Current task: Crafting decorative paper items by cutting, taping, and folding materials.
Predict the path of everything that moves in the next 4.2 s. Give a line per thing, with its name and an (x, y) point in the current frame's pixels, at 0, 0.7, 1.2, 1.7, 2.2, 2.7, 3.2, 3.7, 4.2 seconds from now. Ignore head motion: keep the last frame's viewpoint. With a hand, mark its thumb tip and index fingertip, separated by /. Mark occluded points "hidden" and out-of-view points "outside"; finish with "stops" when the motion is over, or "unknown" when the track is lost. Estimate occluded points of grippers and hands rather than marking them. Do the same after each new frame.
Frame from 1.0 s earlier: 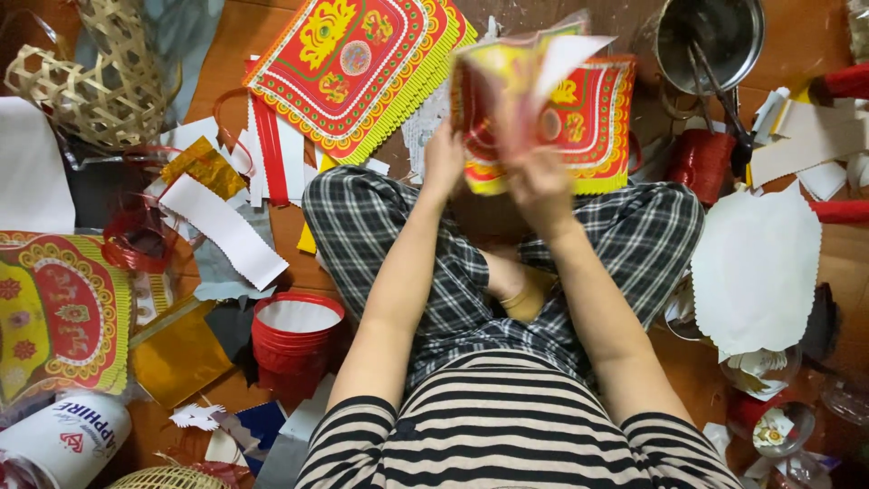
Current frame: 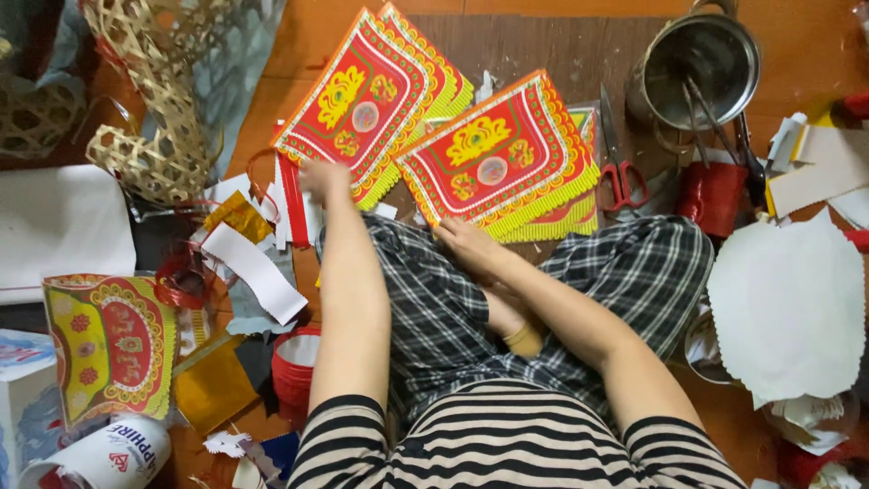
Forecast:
stack of red and yellow printed papers: (500, 156) (492, 174) (491, 173) (572, 140) (572, 144) hidden hidden hidden hidden
stack of red and yellow printed papers: (369, 109) (343, 119) (378, 108) (493, 156) (497, 164) (504, 145) (511, 125) (507, 142) (501, 139)
left hand: (337, 164)/(307, 161) (323, 165)/(311, 169) (388, 146)/(372, 120) (443, 174)/(426, 155) (440, 175)/(410, 170) (436, 145)/(418, 142) (428, 152)/(426, 143) (437, 162)/(433, 150) (430, 154)/(423, 138)
right hand: (439, 242)/(432, 231) (548, 166)/(570, 134) (523, 113)/(550, 75) (576, 128)/(580, 136) (560, 154)/(580, 151) (561, 133)/(563, 131) (583, 161)/(573, 119) (564, 161)/(574, 134) (558, 155)/(570, 143)

